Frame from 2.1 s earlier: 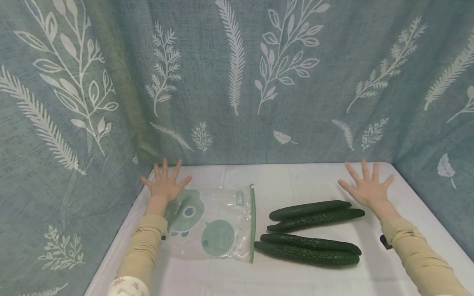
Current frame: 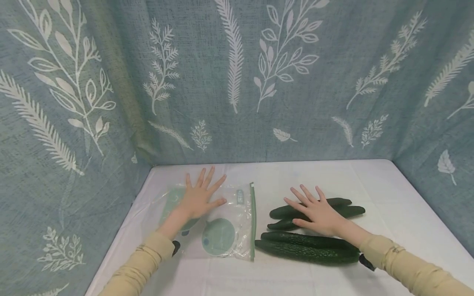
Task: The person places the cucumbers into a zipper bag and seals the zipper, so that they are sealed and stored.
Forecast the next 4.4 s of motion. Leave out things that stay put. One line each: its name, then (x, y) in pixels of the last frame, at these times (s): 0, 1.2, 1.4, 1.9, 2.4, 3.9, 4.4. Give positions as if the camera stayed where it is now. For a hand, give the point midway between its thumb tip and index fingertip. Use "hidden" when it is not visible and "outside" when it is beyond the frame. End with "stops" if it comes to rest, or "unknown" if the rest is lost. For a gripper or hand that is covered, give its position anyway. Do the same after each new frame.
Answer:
left hand: (217, 187) (243, 224) (242, 227) (244, 229) (244, 228) (236, 212) (236, 213)
right hand: (278, 208) (247, 237) (244, 240) stops

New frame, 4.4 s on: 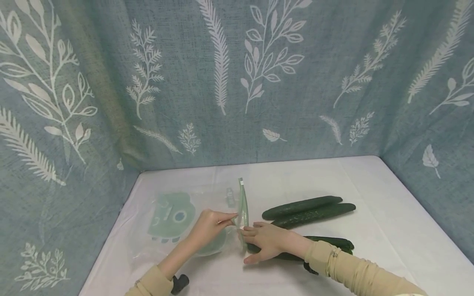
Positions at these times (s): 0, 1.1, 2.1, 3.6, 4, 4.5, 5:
right hand: (232, 243) (232, 244) (264, 233) (299, 253) (298, 255) stops

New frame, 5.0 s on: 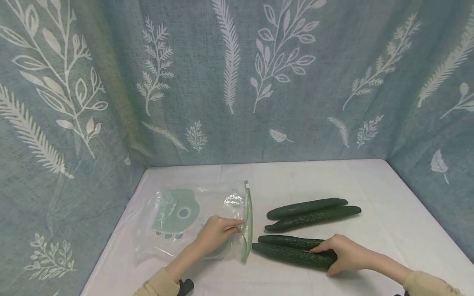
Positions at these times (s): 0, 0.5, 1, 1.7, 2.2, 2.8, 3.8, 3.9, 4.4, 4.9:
thick dark green cucumber: (304, 258) (303, 255) (295, 245) (283, 241) (273, 238) (259, 240) (235, 242) (233, 241) (222, 239) (216, 236)
right hand: (305, 260) (306, 254) (299, 245) (286, 240) (278, 240) (263, 239) (237, 238) (235, 237) (225, 236) (215, 228)

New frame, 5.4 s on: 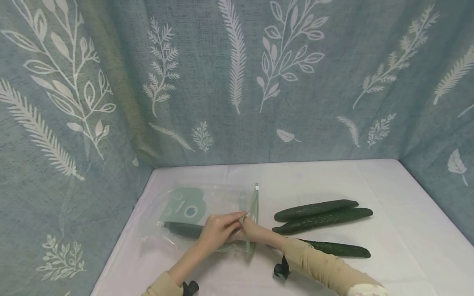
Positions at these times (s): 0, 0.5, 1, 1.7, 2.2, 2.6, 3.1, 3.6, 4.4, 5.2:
right hand: (213, 229) (216, 229) (213, 232) (223, 236) (235, 232) (248, 233) (271, 231) (290, 234) (319, 242) (320, 246)

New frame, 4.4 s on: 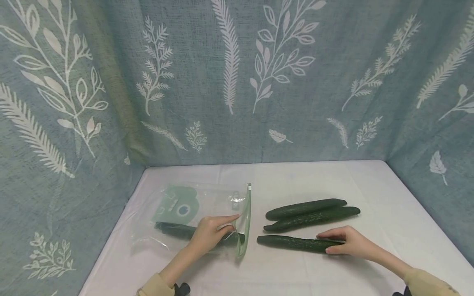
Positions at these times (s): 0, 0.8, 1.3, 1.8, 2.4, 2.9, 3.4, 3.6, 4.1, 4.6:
slender dark green cucumber: (307, 244) (307, 245) (308, 243) (308, 244) (306, 241) (306, 239) (302, 236) (300, 234) (292, 234) (284, 232)
right hand: (309, 239) (310, 244) (310, 242) (310, 242) (309, 238) (310, 235) (308, 233) (305, 231) (296, 230) (288, 228)

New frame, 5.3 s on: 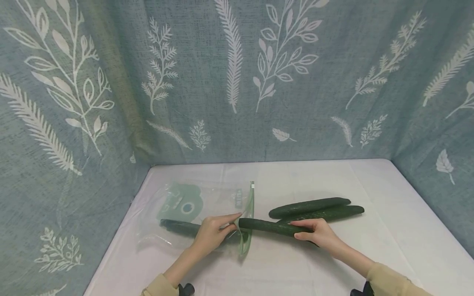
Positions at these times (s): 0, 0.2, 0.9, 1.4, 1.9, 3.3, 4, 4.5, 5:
slender dark green cucumber: (277, 228) (273, 226) (260, 222) (248, 222) (238, 224) (213, 222) (210, 222) (210, 222) hidden
right hand: (280, 225) (277, 225) (259, 220) (245, 221) (236, 223) (216, 218) stops

